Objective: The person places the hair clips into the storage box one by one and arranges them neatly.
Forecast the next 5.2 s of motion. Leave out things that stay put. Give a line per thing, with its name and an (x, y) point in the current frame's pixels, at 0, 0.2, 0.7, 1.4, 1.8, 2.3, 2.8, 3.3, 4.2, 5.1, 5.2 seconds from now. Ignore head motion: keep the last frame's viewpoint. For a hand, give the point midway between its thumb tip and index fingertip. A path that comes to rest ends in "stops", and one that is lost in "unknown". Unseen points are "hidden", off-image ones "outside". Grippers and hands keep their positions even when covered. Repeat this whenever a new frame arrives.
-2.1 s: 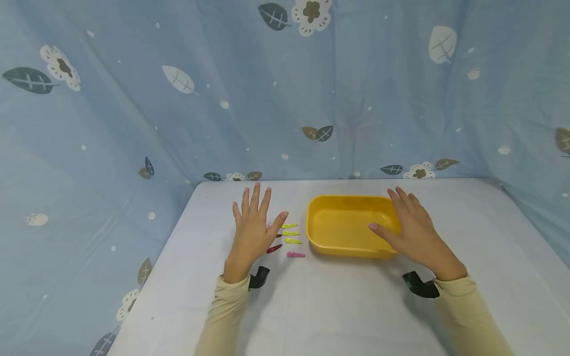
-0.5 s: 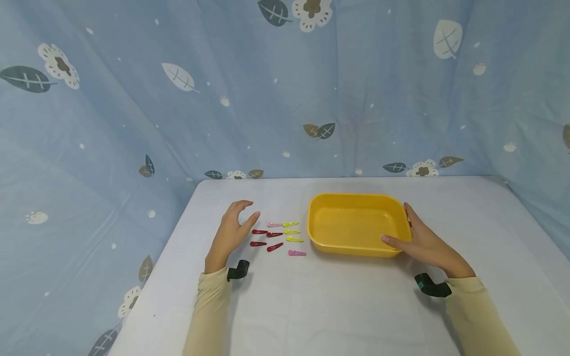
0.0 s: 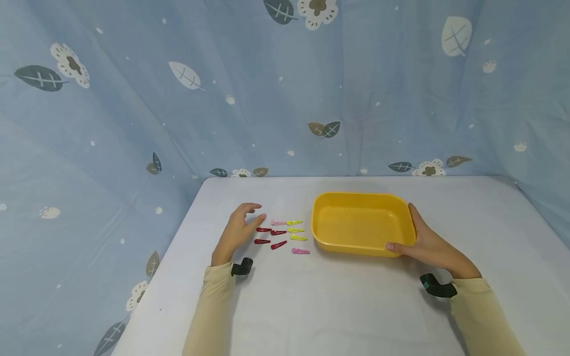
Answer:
light pink hair clip: (279, 222) (279, 222) (279, 222) (279, 222) (279, 222) (278, 221) (277, 221) (280, 215) (287, 207) (302, 200) (304, 200)
left hand: (261, 213) (263, 216) (268, 221) (271, 224) (271, 224) (270, 224) (269, 223) (272, 218) (280, 210) (297, 203) (299, 202)

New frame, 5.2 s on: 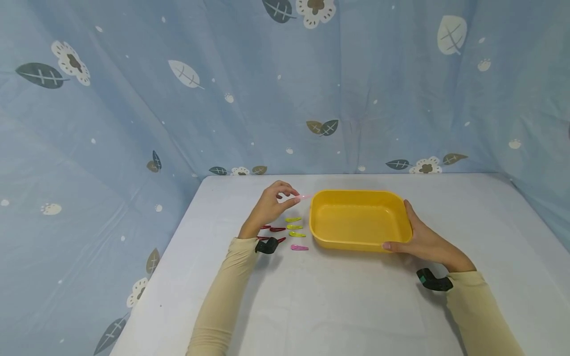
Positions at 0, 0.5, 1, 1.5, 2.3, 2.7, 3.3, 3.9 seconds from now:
light pink hair clip: (303, 197) (312, 198) (320, 200) (325, 203) (330, 208) (329, 208) (329, 214) (327, 215)
left hand: (298, 199) (306, 200) (315, 202) (319, 204) (324, 209) (324, 210) stops

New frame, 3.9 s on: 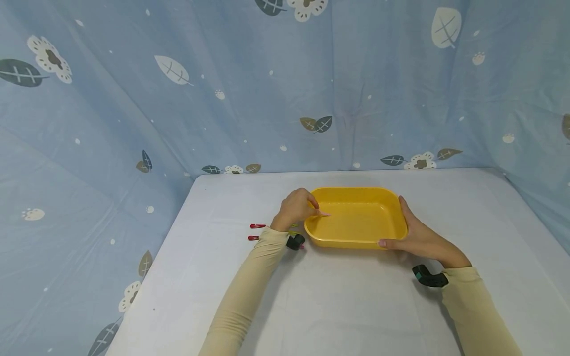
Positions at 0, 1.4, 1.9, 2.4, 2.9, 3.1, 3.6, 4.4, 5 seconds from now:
left hand: (318, 212) (308, 199) (293, 200) (282, 202) (277, 207) (276, 210) (277, 217) (280, 222) (281, 222)

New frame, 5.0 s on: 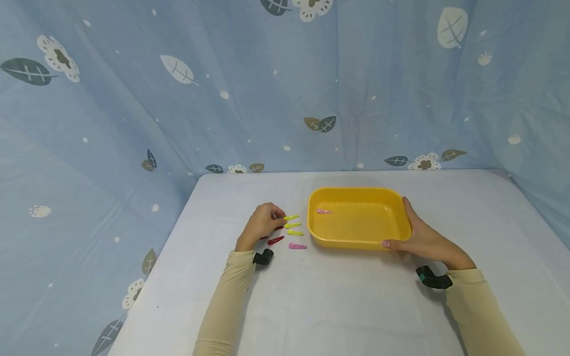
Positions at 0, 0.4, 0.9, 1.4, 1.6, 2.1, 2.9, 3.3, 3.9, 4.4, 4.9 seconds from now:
yellow hair clip: (290, 218) (289, 217) (289, 215) (290, 210) (291, 209) (295, 205) (304, 201) (311, 201) (318, 204) (322, 207) (324, 209)
left hand: (284, 221) (282, 220) (282, 217) (283, 214) (285, 212) (288, 208) (297, 205) (303, 205) (310, 207) (314, 209) (316, 212)

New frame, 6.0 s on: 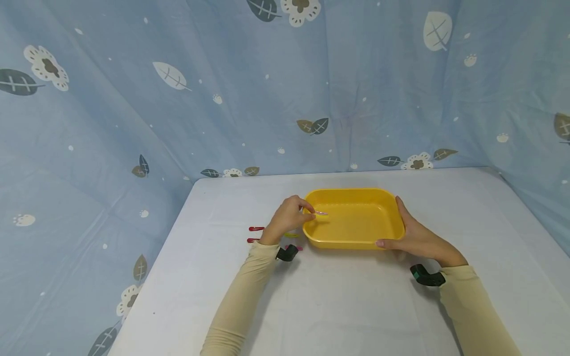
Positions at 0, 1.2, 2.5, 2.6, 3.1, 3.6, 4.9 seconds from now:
left hand: (313, 217) (313, 221) (315, 216) (315, 215) (311, 209) (297, 206) (279, 220)

